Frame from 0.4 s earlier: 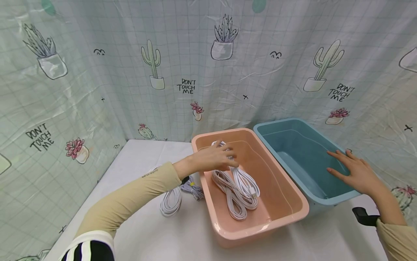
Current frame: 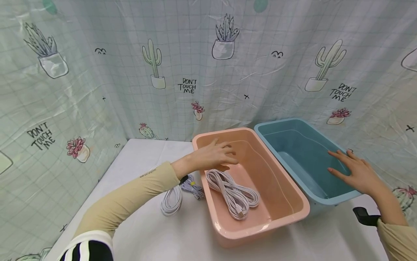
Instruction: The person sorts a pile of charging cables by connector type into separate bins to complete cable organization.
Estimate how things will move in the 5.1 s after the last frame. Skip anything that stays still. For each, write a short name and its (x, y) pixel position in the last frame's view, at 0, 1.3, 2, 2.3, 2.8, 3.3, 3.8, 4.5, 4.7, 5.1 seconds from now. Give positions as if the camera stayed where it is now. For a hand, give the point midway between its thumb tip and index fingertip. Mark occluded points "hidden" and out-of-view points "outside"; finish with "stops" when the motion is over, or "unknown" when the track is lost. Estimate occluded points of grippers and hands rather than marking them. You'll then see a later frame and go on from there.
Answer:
left hand: (231, 167) (207, 158) (175, 162) (162, 165) (149, 172) (143, 178) (141, 181) stops

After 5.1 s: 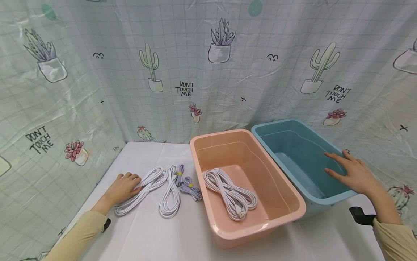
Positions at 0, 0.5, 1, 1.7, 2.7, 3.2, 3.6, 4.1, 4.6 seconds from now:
white coiled charging cable: (142, 181) (140, 179) (138, 173) (144, 155) (177, 145) (202, 146) (216, 153) (226, 161) (231, 171)
left hand: (138, 186) (135, 186) (134, 178) (139, 161) (172, 149) (197, 147) (209, 149) (219, 152) (227, 166)

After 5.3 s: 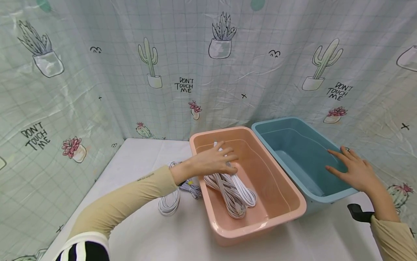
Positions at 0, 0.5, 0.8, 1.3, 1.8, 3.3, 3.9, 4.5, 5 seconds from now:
white coiled charging cable: (233, 177) (231, 194) stops
left hand: (229, 169) (231, 170) (228, 169) (214, 163) (192, 164) (149, 179) (143, 187) stops

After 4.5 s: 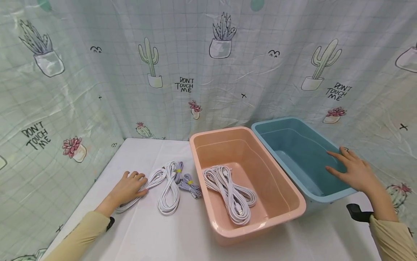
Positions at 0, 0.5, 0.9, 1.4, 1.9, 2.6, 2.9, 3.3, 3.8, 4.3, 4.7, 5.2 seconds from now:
white coiled charging cable: (143, 188) (143, 186) (142, 181) (139, 175) (143, 165) (155, 150) (163, 145) (180, 143) (201, 142) (219, 151) (226, 160) (230, 163)
left hand: (145, 187) (142, 187) (139, 184) (137, 177) (140, 167) (150, 151) (157, 147) (173, 146) (195, 146) (215, 148) (223, 158) (229, 160)

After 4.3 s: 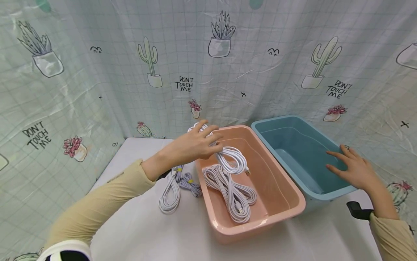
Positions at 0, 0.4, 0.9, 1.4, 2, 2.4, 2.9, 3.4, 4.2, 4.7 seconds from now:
white coiled charging cable: (217, 150) (225, 159) (229, 162) (230, 167) (217, 190) stops
left hand: (214, 147) (223, 157) (228, 159) (229, 165) (226, 162) (222, 159) (207, 155) (184, 155) (169, 166) (169, 176)

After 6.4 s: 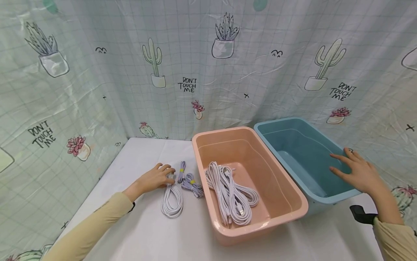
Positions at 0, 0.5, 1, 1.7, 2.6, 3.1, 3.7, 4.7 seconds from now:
white coiled charging cable: (171, 188) (171, 186) (166, 174) (169, 157) (199, 149) (217, 154) (229, 163) (236, 184)
left hand: (168, 186) (167, 183) (161, 172) (163, 154) (192, 142) (212, 146) (226, 156) (234, 169)

